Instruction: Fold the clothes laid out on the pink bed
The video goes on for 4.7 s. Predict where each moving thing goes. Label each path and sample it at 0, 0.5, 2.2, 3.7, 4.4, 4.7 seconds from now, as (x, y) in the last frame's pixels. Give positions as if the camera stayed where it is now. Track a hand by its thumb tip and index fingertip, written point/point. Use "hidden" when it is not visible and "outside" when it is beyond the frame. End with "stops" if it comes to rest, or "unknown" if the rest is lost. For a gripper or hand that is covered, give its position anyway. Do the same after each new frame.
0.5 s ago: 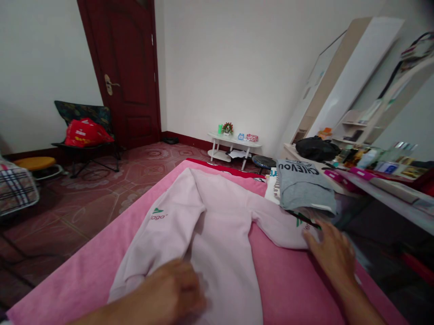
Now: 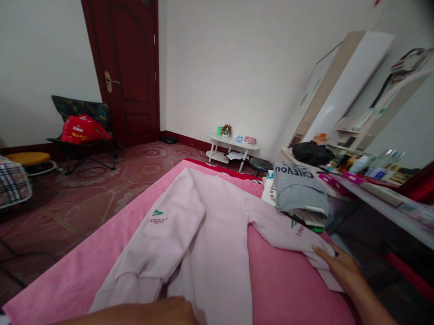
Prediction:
pale pink sweatshirt with green logo: (204, 246) (202, 248) (208, 230) (210, 236) (199, 226) (196, 223)

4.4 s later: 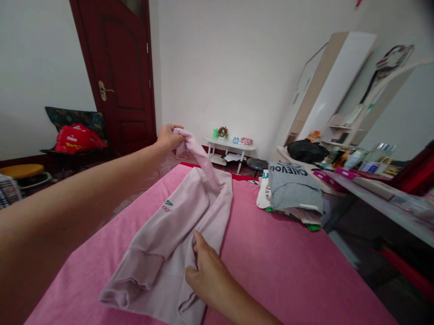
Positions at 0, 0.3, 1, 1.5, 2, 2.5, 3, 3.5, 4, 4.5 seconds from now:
pale pink sweatshirt with green logo: (190, 230) (187, 228) (190, 216) (196, 225) (195, 221) (193, 231) (185, 229) (188, 254) (204, 225) (213, 210)
right hand: (188, 271)/(190, 235) (193, 234)/(193, 233) (227, 213)/(227, 207) (224, 190)/(223, 188) (212, 182)/(212, 178) (216, 197)/(216, 190) (223, 241)/(204, 226) (220, 267)/(209, 263) unknown

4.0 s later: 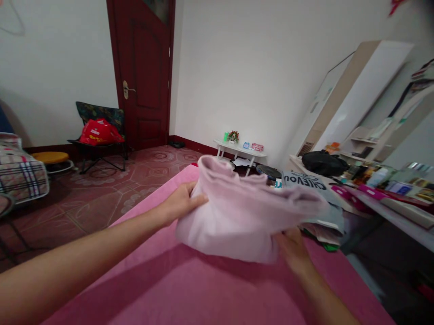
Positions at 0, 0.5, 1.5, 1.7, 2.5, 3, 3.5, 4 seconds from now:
pale pink sweatshirt with green logo: (216, 229) (223, 215) (232, 216) (232, 216) (229, 210) (221, 205) (220, 211) (221, 214)

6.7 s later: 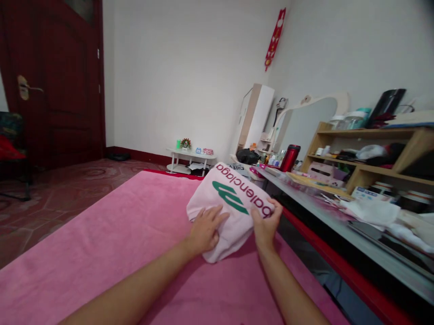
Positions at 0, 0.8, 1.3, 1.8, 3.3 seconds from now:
pale pink sweatshirt with green logo: (229, 206) (247, 224) stops
left hand: (217, 237)/(228, 217) (214, 221)/(219, 216) (214, 225)/(220, 222) stops
right hand: (256, 211)/(270, 202) (230, 214)/(232, 206) (235, 214)/(233, 211) (237, 213)/(233, 213) (233, 216)/(232, 216)

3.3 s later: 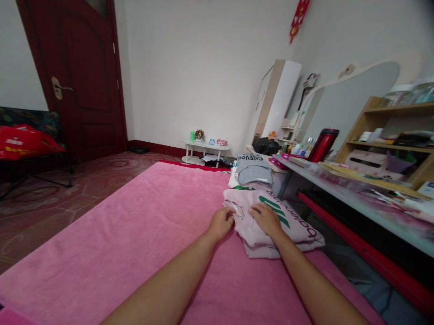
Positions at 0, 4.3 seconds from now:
pale pink sweatshirt with green logo: (270, 222) (180, 208)
left hand: (231, 219)/(237, 212) (122, 179)/(124, 178)

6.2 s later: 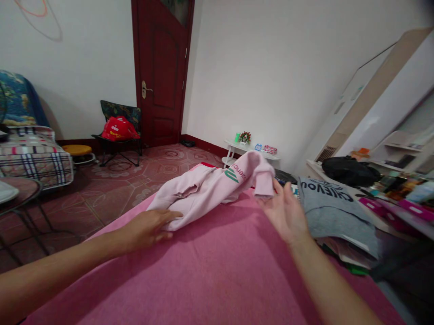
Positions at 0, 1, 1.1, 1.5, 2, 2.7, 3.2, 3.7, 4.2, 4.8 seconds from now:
pale pink sweatshirt with green logo: (210, 191) (186, 220) (183, 223) (184, 219) (187, 210) (190, 201) (179, 202) (184, 196) stops
right hand: (283, 182)/(269, 174) (244, 230)/(245, 222) (244, 229)/(245, 222) (244, 231)/(244, 226) (242, 231)/(240, 230) (242, 232)/(239, 230) (241, 233)/(239, 231) (242, 232)/(238, 231) (241, 232)/(237, 231) (245, 232)/(241, 229)

